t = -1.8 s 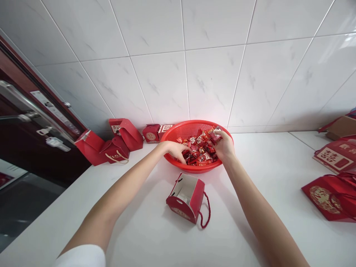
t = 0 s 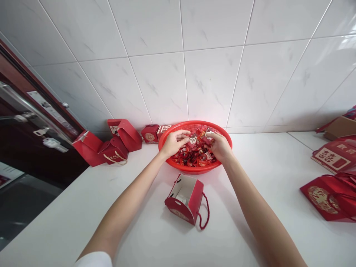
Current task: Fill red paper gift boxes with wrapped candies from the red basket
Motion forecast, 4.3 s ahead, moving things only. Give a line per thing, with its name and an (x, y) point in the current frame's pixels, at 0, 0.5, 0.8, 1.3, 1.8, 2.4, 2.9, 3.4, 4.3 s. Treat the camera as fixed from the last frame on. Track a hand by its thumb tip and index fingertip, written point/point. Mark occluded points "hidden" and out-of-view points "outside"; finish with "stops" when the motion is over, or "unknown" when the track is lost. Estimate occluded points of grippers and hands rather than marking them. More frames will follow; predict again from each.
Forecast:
handful of red wrapped candies: (209, 137) (206, 137) (207, 135) (212, 134) (219, 133) (223, 133) (225, 133) (222, 133) (202, 144)
red and white candy packet: hidden hidden hidden hidden hidden hidden (211, 146) (198, 131) (186, 143)
left hand: (191, 139)/(191, 134) (194, 139)/(193, 134) (190, 143)/(192, 135) (180, 150)/(187, 147) (193, 140)/(198, 138) (200, 141)/(203, 140) (209, 151)/(213, 149) (201, 128)/(198, 131) (186, 147)/(186, 144)
right hand: (206, 134)/(209, 133) (202, 134)/(205, 133) (204, 131)/(208, 133) (210, 130)/(214, 131) (219, 129)/(224, 132) (224, 130)/(228, 131) (226, 130)/(229, 133) (222, 129)/(224, 130) (196, 142)/(198, 141)

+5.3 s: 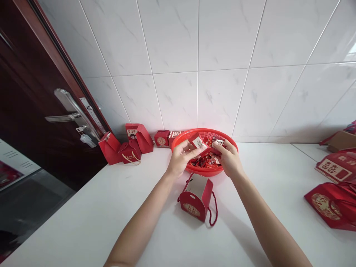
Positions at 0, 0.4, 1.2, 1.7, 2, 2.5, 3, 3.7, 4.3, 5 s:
red gift box with rope handles: (196, 197) (196, 197) (196, 197) (196, 197) (196, 197) (196, 197) (196, 197) (196, 197) (196, 197) (197, 206)
handful of red wrapped candies: (217, 144) (212, 146) (217, 147) (217, 147) (217, 147) (215, 146) (211, 148) (210, 151) (204, 187) (214, 190)
red and white candy packet: (197, 144) (194, 141) (200, 151) (201, 151) (200, 152) (191, 146) (193, 145) (190, 149) (191, 178) (198, 197)
left hand: (205, 149)/(203, 144) (201, 144)/(197, 141) (201, 145)/(201, 153) (201, 146)/(198, 156) (199, 145)/(199, 153) (196, 144)/(193, 141) (196, 144)/(192, 141) (193, 151)/(193, 139) (197, 180)/(203, 175) (195, 197)/(194, 198)
right hand: (212, 140)/(213, 143) (205, 143)/(206, 145) (209, 149)/(212, 147) (209, 149)/(213, 148) (209, 150)/(211, 148) (210, 146)/(211, 142) (209, 145)/(211, 147) (207, 152)/(204, 149) (207, 193)/(206, 193) (216, 196)/(217, 195)

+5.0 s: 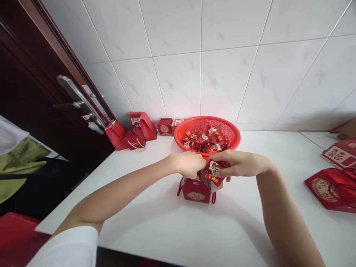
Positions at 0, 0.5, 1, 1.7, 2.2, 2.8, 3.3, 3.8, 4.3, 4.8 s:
red gift box with rope handles: (198, 187) (199, 188) (206, 191) (206, 190) (207, 190) (211, 190) (210, 191) (210, 191) (207, 187) (203, 183)
handful of red wrapped candies: (213, 171) (214, 170) (197, 171) (207, 180) (209, 174) (213, 180) hidden hidden hidden hidden
red and white candy packet: (197, 177) (202, 192) (202, 192) (202, 192) (202, 192) (202, 192) (202, 192) (202, 192) hidden hidden
left hand: (195, 178)/(194, 178) (192, 189)/(200, 180) (198, 196)/(193, 185) (194, 200)/(198, 154) (194, 202)/(201, 157) (197, 203)/(207, 159) (197, 202)/(207, 161) (197, 202)/(207, 161) (195, 193)/(199, 152) (191, 181)/(200, 167)
right hand: (214, 177)/(216, 176) (216, 175)/(218, 174) (201, 177)/(205, 177) (213, 179)/(202, 182) (213, 179)/(206, 181) (221, 182)/(214, 182) unknown

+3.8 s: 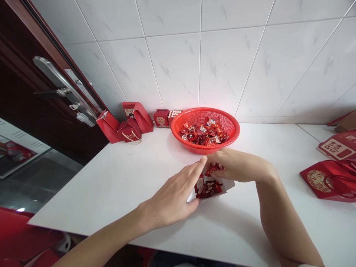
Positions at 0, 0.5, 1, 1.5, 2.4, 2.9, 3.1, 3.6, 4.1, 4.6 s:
red gift box with rope handles: (209, 184) (205, 180) (201, 176) (210, 186) (206, 177) (204, 177) stops
left hand: (195, 195)/(206, 154) (193, 185)/(197, 145) (189, 175)/(198, 160) (189, 171)/(200, 160) (196, 176)/(205, 170) (206, 195)/(207, 160) (206, 195)/(207, 160) (203, 190)/(203, 159) (201, 176)/(202, 161) (201, 177)/(204, 168)

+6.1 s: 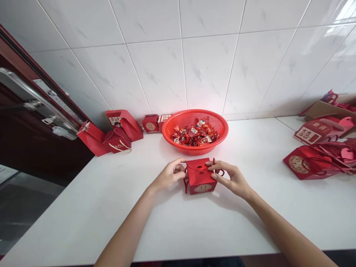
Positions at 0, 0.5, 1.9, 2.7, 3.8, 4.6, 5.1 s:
red gift box with rope handles: (201, 177) (200, 177) (204, 182) (291, 164) stops
left hand: (185, 174)/(190, 163) (168, 165)/(174, 152) (198, 177)/(195, 157) (200, 178)/(206, 171) (178, 166)/(184, 167) unknown
right hand: (211, 174)/(208, 172) (212, 174)/(208, 172) (207, 164)/(200, 161) (307, 146)/(302, 145) (244, 171)/(247, 176) (217, 187)/(222, 197) (224, 188)/(228, 202)

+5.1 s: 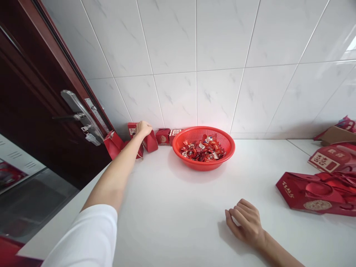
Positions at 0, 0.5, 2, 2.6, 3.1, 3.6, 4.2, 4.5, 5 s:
red tapered gift box with slot window: (150, 140) (166, 160) (205, 190) (207, 193) (207, 188) (206, 193) stops
left hand: (152, 130)/(153, 128) (159, 134)/(161, 135) (201, 166)/(203, 170) (201, 181)/(207, 170) (204, 181)/(208, 173) (198, 167)/(203, 166) (189, 156)/(189, 152) (190, 157)/(190, 153) (198, 150)/(194, 144)
right hand: (229, 208)/(232, 224) (224, 206)/(231, 224) (214, 186)/(214, 180) (221, 180)/(221, 184) (220, 181)/(218, 179) (234, 180)/(225, 177) (247, 166)/(242, 172) (241, 167)/(238, 172) (234, 169)/(231, 175)

